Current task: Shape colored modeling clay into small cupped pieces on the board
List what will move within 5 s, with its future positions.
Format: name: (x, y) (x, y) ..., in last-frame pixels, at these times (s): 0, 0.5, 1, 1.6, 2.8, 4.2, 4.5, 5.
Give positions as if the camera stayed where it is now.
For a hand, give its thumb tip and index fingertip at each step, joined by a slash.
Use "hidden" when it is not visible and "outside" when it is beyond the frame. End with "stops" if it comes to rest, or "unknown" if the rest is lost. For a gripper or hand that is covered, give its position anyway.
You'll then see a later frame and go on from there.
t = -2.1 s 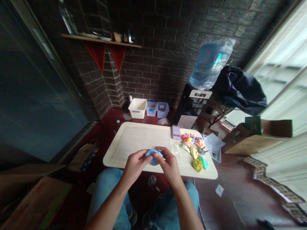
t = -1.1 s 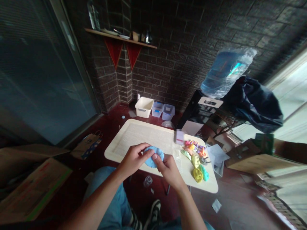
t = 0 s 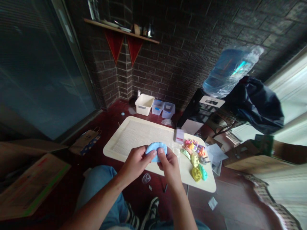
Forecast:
light blue modeling clay: (156, 151) (154, 152) (153, 156) (151, 159) (150, 164) (148, 157) (148, 162) (149, 159)
left hand: (156, 151)/(153, 159) (152, 152)/(151, 148) (153, 154)/(152, 156) (151, 152)/(153, 148) (151, 154)/(152, 156) (145, 151)/(148, 143) (149, 153)/(154, 149) (148, 152)/(150, 150)
right hand: (159, 149)/(157, 155) (153, 153)/(154, 155) (154, 154)/(155, 156) (154, 154)/(153, 153) (157, 158)/(153, 157) (149, 154)/(150, 154) (151, 156)/(149, 154) (153, 153)/(150, 157)

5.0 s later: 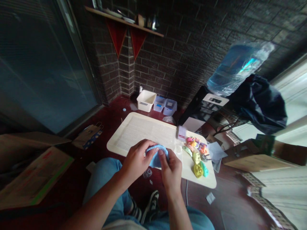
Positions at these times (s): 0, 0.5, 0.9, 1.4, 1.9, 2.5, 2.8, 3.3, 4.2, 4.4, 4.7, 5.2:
light blue modeling clay: (156, 156) (155, 157) (157, 155) (154, 155) (157, 150) (155, 156) (155, 157) (155, 159) (155, 156) (153, 159) (154, 160) (152, 163)
left hand: (156, 148)/(157, 147) (155, 151)/(159, 147) (156, 149)/(159, 142) (155, 148)/(159, 144) (155, 144)/(157, 141) (155, 146)/(158, 144) (154, 147)/(157, 145) (155, 149)/(161, 143) (152, 147)/(155, 144) (154, 150)/(157, 148) (153, 151)/(159, 148) (152, 154)/(154, 154)
right hand: (160, 150)/(157, 153) (161, 152)/(158, 155) (161, 151)/(158, 150) (159, 151)/(157, 150) (157, 149)/(158, 148) (159, 150)/(157, 152) (160, 149)/(157, 151) (161, 152)/(158, 150) (155, 153)/(155, 157) (155, 153)/(154, 157) (156, 153)/(154, 156) (155, 154)/(154, 160)

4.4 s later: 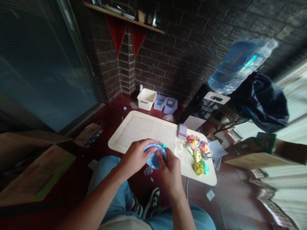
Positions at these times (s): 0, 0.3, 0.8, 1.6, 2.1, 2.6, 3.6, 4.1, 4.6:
left hand: (156, 147)/(159, 146) (155, 149)/(160, 146) (154, 152)/(155, 152) (157, 150)/(159, 150) (158, 149)/(162, 143) (154, 149)/(159, 145) (156, 148)/(157, 148) (158, 147)/(158, 149) (155, 146)/(155, 142)
right hand: (157, 151)/(156, 154) (158, 151)/(156, 154) (157, 152)/(156, 158) (158, 153)/(158, 159) (160, 151)/(160, 158) (160, 149)/(157, 149) (158, 151)/(158, 156) (161, 149)/(161, 158) (159, 149)/(159, 154)

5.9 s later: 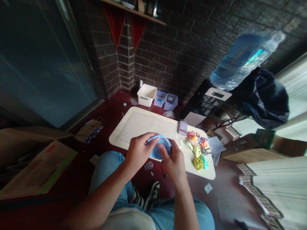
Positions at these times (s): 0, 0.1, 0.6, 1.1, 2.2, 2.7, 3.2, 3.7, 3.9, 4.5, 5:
light blue modeling clay: (159, 147) (159, 147) (161, 148) (155, 148) (164, 144) (164, 147) stops
left hand: (158, 139)/(159, 137) (158, 140)/(159, 136) (159, 143)/(160, 138) (149, 132)/(161, 135) (158, 149)/(159, 136) (158, 151)/(161, 141) (159, 149)/(160, 140) (160, 147)/(162, 138) (159, 146)/(161, 138) (157, 147)/(159, 144) (156, 146)/(158, 141)
right hand: (160, 144)/(160, 144) (159, 145)/(160, 148) (159, 146)/(160, 150) (167, 145)/(156, 153) (163, 156)/(163, 153) (166, 151)/(163, 150) (167, 148)/(164, 148) (167, 145)/(164, 144) (167, 146)/(165, 145) (163, 149)/(160, 148) (164, 149)/(163, 146)

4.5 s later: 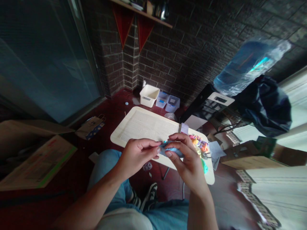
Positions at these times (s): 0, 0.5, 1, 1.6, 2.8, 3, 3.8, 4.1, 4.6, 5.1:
left hand: (162, 149)/(163, 145) (161, 147)/(162, 142) (165, 150)/(166, 140) (162, 147)/(163, 139) (164, 149)/(166, 138) (162, 146)/(164, 139) (162, 146)/(163, 142) (161, 146)/(166, 141) (164, 149)/(168, 145) (163, 148)/(165, 141)
right hand: (167, 151)/(165, 149) (168, 151)/(168, 148) (168, 146)/(169, 141) (170, 147)/(173, 140) (169, 148)/(169, 146) (168, 152)/(169, 146) (167, 152)/(165, 151) (168, 149)/(169, 145) (164, 148)/(167, 146) (171, 151)/(174, 147)

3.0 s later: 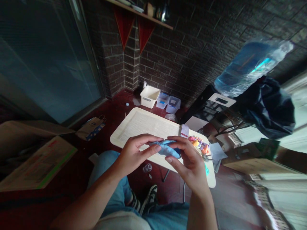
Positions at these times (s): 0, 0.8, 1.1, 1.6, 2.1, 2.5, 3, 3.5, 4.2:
light blue modeling clay: (166, 149) (168, 151) (169, 151) (165, 154) (166, 151) (166, 152) (166, 156) (168, 154) (169, 155)
left hand: (161, 148)/(164, 141) (161, 148)/(163, 144) (161, 148)/(165, 143) (163, 151)/(167, 148) (163, 151)/(164, 143) (164, 156)/(166, 148) (162, 157)/(166, 150) (162, 151)/(167, 150) (167, 155)/(169, 151)
right hand: (167, 155)/(168, 148) (167, 154)/(164, 153) (167, 152)/(169, 147) (164, 151)/(167, 148) (171, 153)/(174, 150) (169, 156)/(170, 152) (171, 158)/(169, 157) (168, 156)/(165, 156) (168, 153)/(173, 148)

